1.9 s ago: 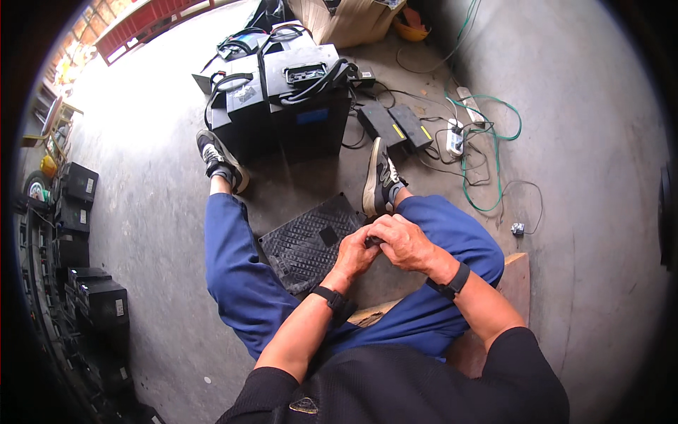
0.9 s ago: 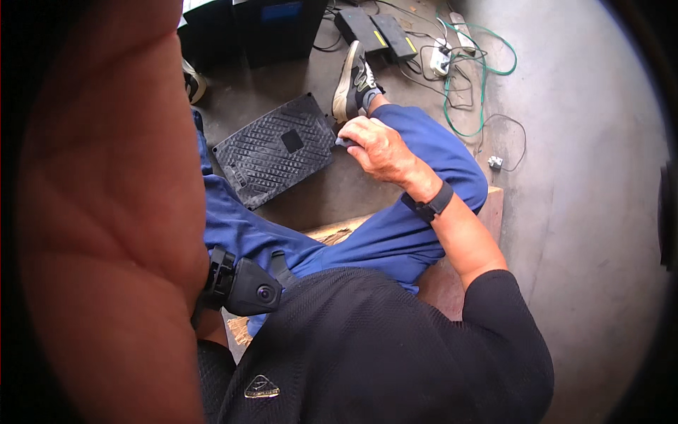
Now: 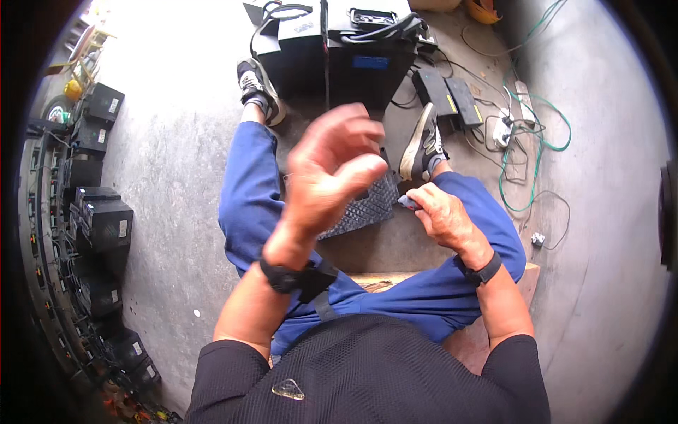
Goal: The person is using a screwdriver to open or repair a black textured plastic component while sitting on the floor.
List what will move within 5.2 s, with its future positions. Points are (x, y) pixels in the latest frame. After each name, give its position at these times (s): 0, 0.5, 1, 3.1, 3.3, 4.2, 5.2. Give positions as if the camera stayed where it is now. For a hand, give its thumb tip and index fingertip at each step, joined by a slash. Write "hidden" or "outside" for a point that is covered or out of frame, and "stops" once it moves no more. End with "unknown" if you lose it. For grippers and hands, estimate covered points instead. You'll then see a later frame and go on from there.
gray and red screwdriver: (409, 202) (417, 197) (427, 203) stops
left hand: (380, 164)/(364, 110) (412, 211)/(412, 187) (425, 220)/(421, 192) (428, 212)/(422, 188) stops
right hand: (419, 211)/(410, 196) (416, 204)/(423, 189) (430, 216)/(429, 197) (428, 210)/(420, 193) stops

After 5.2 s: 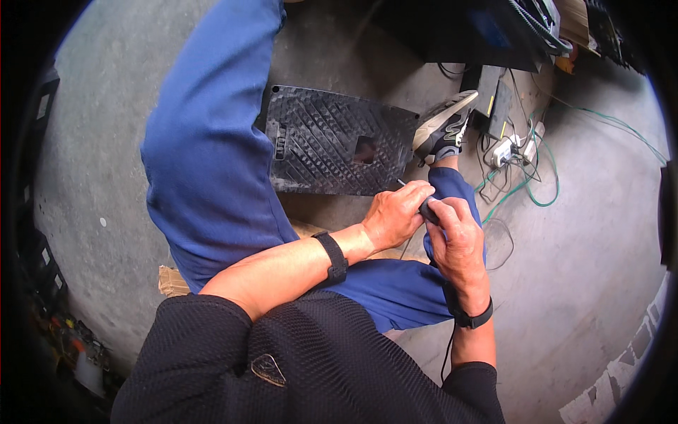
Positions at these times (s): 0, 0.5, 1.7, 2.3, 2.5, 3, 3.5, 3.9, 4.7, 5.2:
gray and red screwdriver: (427, 209) (430, 205) (428, 208) (427, 207) (425, 209) (427, 204) (418, 189) (416, 187) (425, 195) (431, 201)
left hand: (420, 212)/(431, 187) (421, 211)/(431, 187) (420, 212)/(430, 187) (419, 211)/(430, 187) (421, 211)/(430, 186) (419, 209)/(431, 184) (375, 124)/(376, 96) (380, 123)/(375, 96) (393, 120)/(390, 93) (395, 122)/(391, 96)
right hand: (429, 225)/(436, 202) (431, 223)/(438, 199) (431, 224)/(438, 201) (432, 223)/(434, 197) (423, 221)/(431, 196) (427, 219)/(433, 195) (419, 199)/(427, 179) (416, 198)/(432, 179) (424, 207)/(435, 187) (434, 214)/(443, 195)

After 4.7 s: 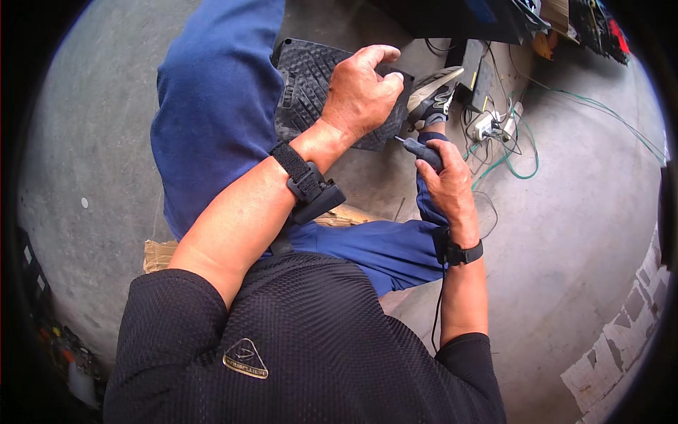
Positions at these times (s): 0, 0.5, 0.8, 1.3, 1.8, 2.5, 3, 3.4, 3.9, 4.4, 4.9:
gray and red screwdriver: (422, 152) (428, 156) (437, 163) (441, 167) (419, 152) (418, 149) (414, 147) (398, 150) (410, 152) (408, 149) (406, 155)
left hand: (397, 75)/(393, 54) (399, 77)/(394, 57) (400, 78)/(396, 59) (397, 80)/(394, 60) (394, 80)/(390, 62) (379, 88)/(377, 73) (374, 95)/(372, 83) (395, 162)/(410, 142) (400, 158)/(416, 144) (396, 156)/(411, 140) (390, 150)/(410, 143)
right hand: (421, 163)/(431, 143) (431, 169)/(440, 150) (444, 179)/(453, 160) (448, 182)/(457, 164) (422, 162)/(430, 145) (415, 155)/(430, 144) (412, 154)/(423, 147) (405, 162)/(414, 150) (412, 171)/(415, 164) (410, 169)/(413, 156) (405, 170)/(424, 160)

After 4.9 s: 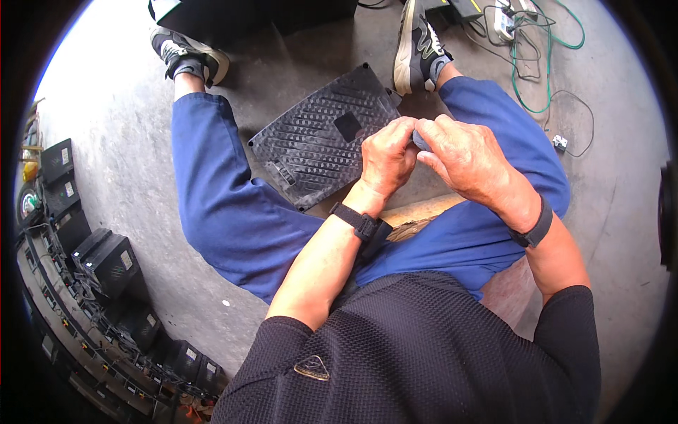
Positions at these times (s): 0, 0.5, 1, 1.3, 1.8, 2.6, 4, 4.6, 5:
gray and red screwdriver: (420, 139) (424, 130) (421, 131) (418, 135) (427, 135) (431, 130) stops
left hand: (409, 141)/(419, 122) (417, 136)/(424, 117) (413, 141)/(420, 119) (422, 143)/(424, 114) (429, 140)/(428, 112) (436, 141)/(432, 111) stops
right hand: (424, 158)/(430, 137) (423, 143)/(434, 124) (422, 145)/(430, 125) (429, 145)/(428, 127) (430, 146)/(432, 130) (442, 148)/(433, 125) (450, 144)/(441, 121) (442, 146)/(431, 123) (444, 143)/(431, 123)

